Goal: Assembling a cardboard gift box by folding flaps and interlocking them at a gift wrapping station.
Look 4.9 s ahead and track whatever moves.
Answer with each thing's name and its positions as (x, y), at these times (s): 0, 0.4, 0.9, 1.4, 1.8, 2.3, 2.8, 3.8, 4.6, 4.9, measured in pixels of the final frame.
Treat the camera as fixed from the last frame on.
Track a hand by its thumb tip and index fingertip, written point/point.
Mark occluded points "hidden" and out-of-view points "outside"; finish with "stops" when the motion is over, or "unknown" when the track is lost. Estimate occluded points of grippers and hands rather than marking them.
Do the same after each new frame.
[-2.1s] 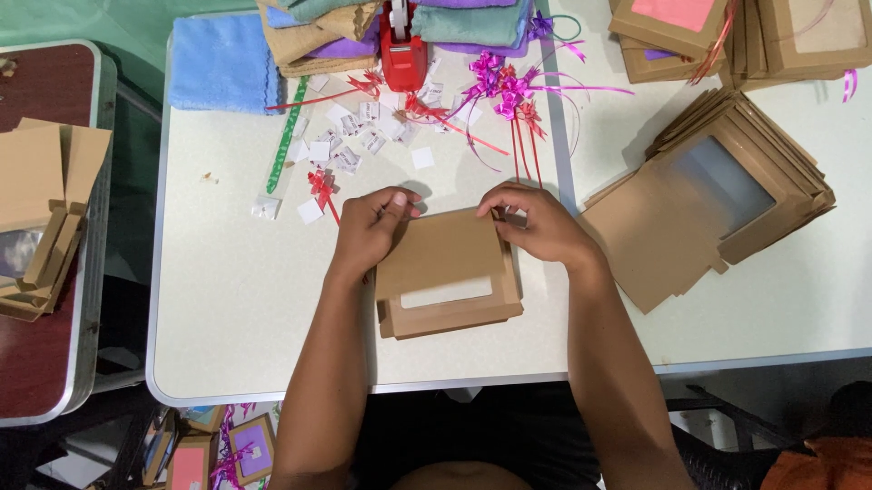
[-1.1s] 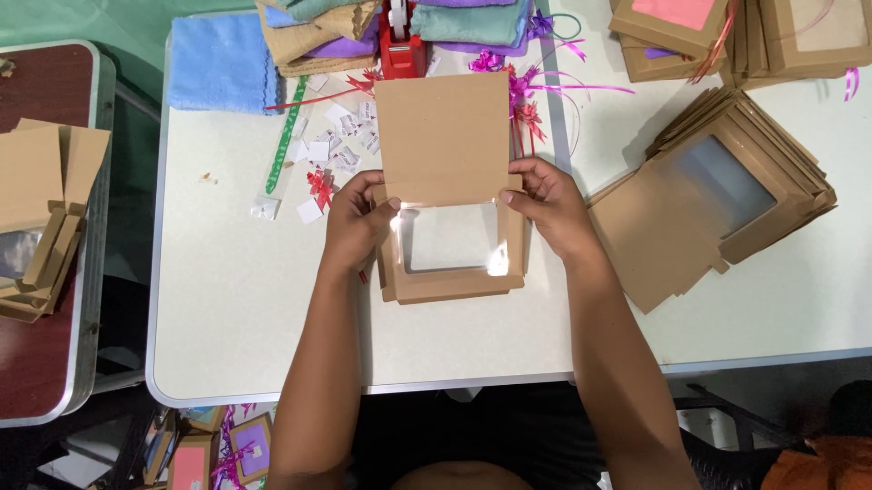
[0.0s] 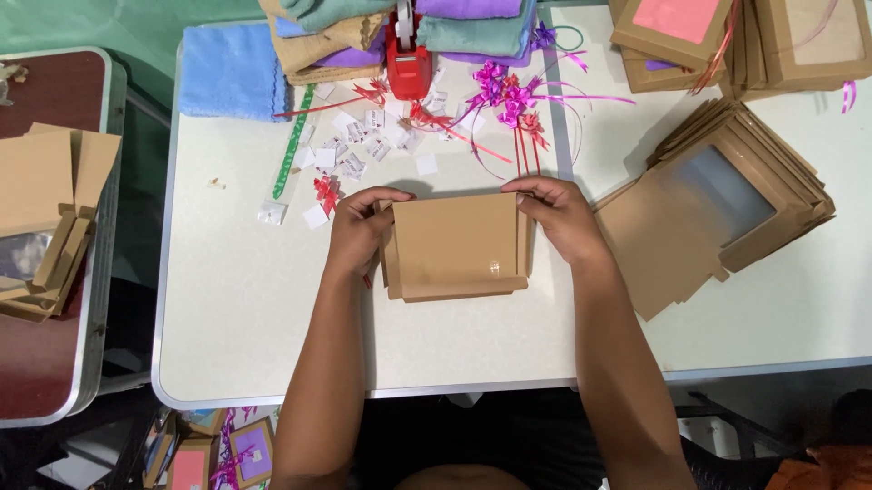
brown cardboard gift box with clear window: (456, 245) (458, 249) (460, 252) (458, 253) (459, 264) (458, 269) (455, 271) (459, 277) (454, 256) (455, 248)
left hand: (404, 214)/(411, 194) (383, 209)/(408, 192) (409, 212)/(409, 196) (410, 219)/(412, 202) (419, 222)/(423, 219) (428, 226)/(422, 229) (434, 226)/(428, 229) (442, 232)/(440, 237) (412, 210)/(407, 214) (410, 203)/(410, 199)
right hand: (515, 204)/(504, 187) (518, 201)/(501, 186) (501, 207)/(501, 189) (499, 217)/(500, 191) (490, 220)/(486, 209) (487, 223)/(483, 218) (478, 227)/(474, 219) (471, 236)/(467, 230) (498, 210)/(491, 199) (500, 207)/(499, 194)

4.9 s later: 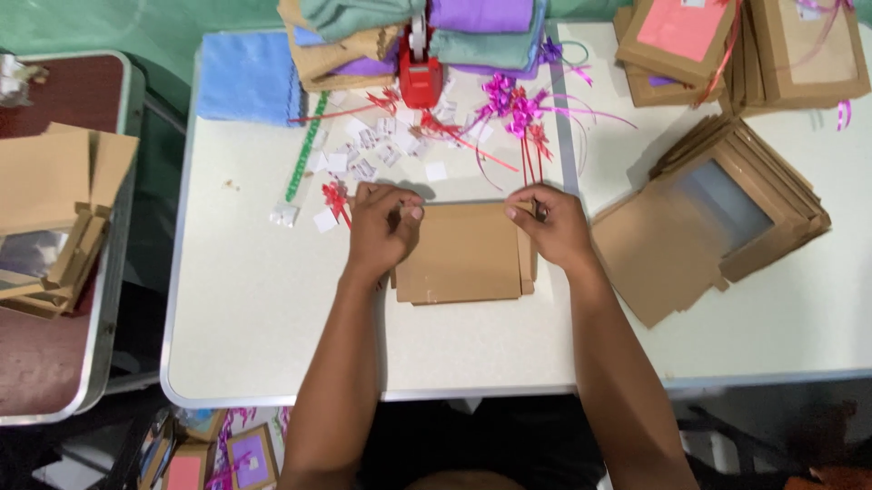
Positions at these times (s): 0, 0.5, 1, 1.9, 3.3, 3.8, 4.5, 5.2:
brown cardboard gift box with clear window: (463, 252) (458, 243) (452, 238) (462, 250) (440, 200) (437, 196) (432, 193) (431, 188)
left hand: (421, 208)/(421, 203) (402, 210)/(405, 185) (383, 199)/(393, 185) (405, 217)/(413, 198) (388, 190)/(392, 196) (379, 182)/(386, 187) (374, 179)/(383, 186) (372, 181)/(380, 187)
right hand: (508, 213)/(507, 201) (519, 202)/(517, 183) (522, 211)/(514, 178) (520, 201)/(508, 200) (512, 201)/(510, 188) (512, 201)/(504, 207) (503, 217)/(502, 222) (502, 229)/(503, 216)

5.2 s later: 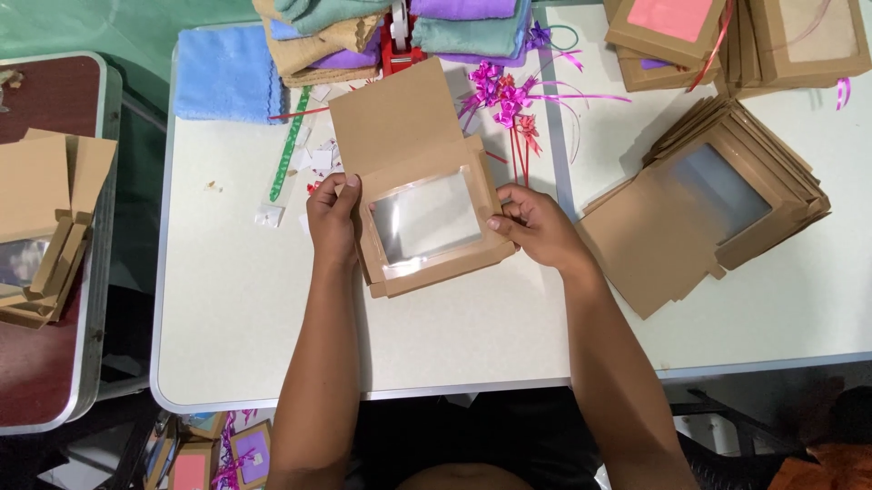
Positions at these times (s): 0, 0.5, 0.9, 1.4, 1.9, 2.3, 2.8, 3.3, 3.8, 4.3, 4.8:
brown cardboard gift box with clear window: (418, 184) (419, 188) (426, 193) (431, 191) (440, 200) (444, 205) (445, 207) (445, 208) (447, 209) (429, 193) (428, 196)
left hand: (356, 178)/(365, 184) (358, 178)/(367, 183) (366, 181)/(373, 185) (391, 196)/(384, 188) (403, 203)/(393, 196) (405, 204)/(396, 199) (405, 205)/(397, 198) (403, 205)/(397, 201) (406, 205)/(398, 201) (385, 192)/(381, 186) (385, 196)/(383, 188)
right hand: (493, 223)/(494, 210) (491, 225)/(490, 205) (506, 198)/(499, 192) (493, 208)/(498, 194) (492, 203)/(491, 195) (493, 208)/(490, 193) (493, 210)/(490, 191) (496, 205)/(492, 181) (498, 211)/(495, 179) (517, 182)/(501, 174) (490, 202)/(493, 186)

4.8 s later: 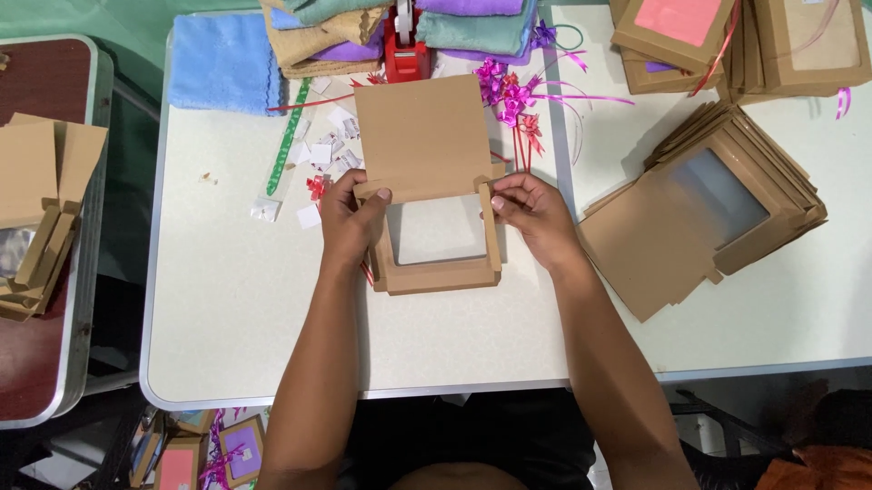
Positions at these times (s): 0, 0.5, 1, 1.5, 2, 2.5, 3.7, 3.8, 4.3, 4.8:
brown cardboard gift box with clear window: (429, 193) (427, 193) (415, 181) (413, 178) (415, 177) (418, 183) (431, 194) (434, 197) (433, 199) (426, 184)
left hand: (386, 193)/(384, 184) (383, 189)/(379, 181) (374, 182)/(369, 178) (369, 180)/(366, 174) (369, 182)/(365, 176) (375, 185)/(371, 181) (387, 194)/(383, 186) (389, 195)/(386, 186) (386, 193)/(384, 186) (382, 188)/(379, 181)
right hand: (492, 202)/(495, 185) (490, 201)/(497, 193) (486, 254)/(486, 195) (489, 261)/(486, 197) (499, 256)/(489, 198) (481, 217)/(488, 200) (488, 205)/(493, 212) (491, 204)/(495, 213) (490, 199)/(484, 220) (483, 213)/(499, 242)

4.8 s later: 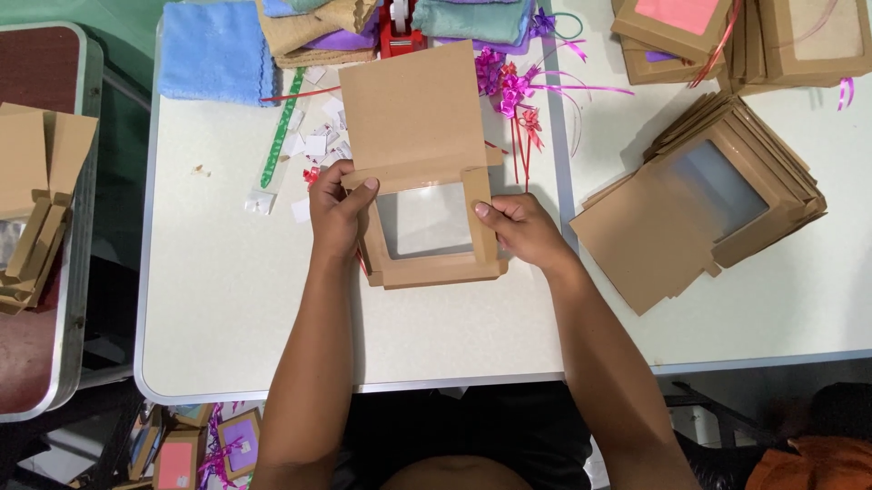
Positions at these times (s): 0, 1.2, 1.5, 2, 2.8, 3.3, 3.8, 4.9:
brown cardboard gift box with clear window: (422, 177) (422, 179) (422, 178) (429, 183) (457, 169) (457, 166) (460, 173) (462, 176)
left hand: (378, 180)/(375, 173) (381, 177)/(378, 167) (377, 180)/(373, 171) (384, 186)/(380, 177) (387, 185)/(394, 163) (393, 183)/(404, 176) (397, 187)/(399, 172) (392, 187)/(394, 149)
right hand: (481, 206)/(497, 235) (474, 256)/(491, 257) (473, 260)/(481, 260) (480, 217)/(486, 191) (527, 180)/(515, 148) (533, 165)/(519, 147) (526, 165)/(518, 147) (520, 171)/(526, 130)

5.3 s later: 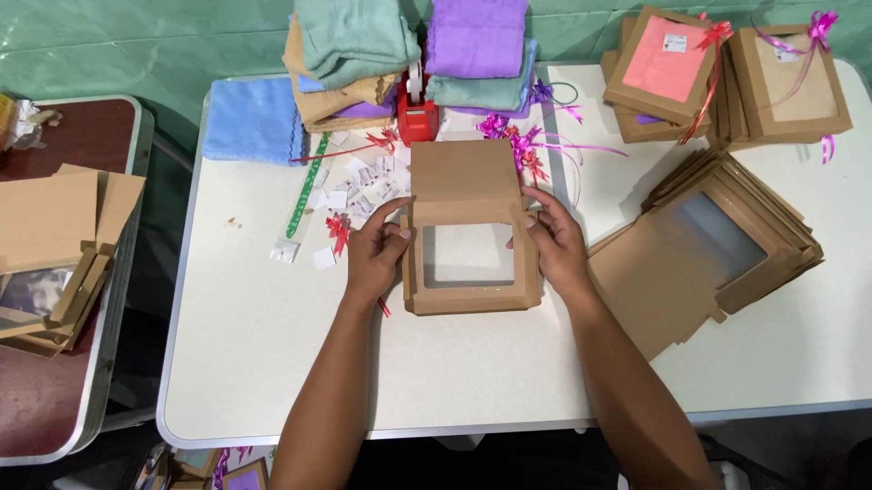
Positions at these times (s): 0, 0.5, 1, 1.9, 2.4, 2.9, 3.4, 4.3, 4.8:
brown cardboard gift box with clear window: (467, 227) (467, 226) (466, 225) (468, 224) (468, 220) (467, 224) (464, 225) (457, 231) (451, 235)
left hand: (402, 235)/(407, 202) (400, 235)/(408, 207) (401, 234)/(409, 211) (418, 236)/(413, 220) (417, 237)/(414, 224) (417, 239)/(414, 234) (410, 235)/(409, 233) (403, 239)/(393, 227) (399, 241)/(389, 229)
right hand: (528, 221)/(527, 189) (529, 221)/(524, 190) (530, 220)/(524, 192) (533, 217)/(528, 193) (532, 217)/(526, 203) (531, 217)/(524, 205) (526, 220)/(519, 210) (513, 226)/(507, 213) (514, 234)/(508, 218)

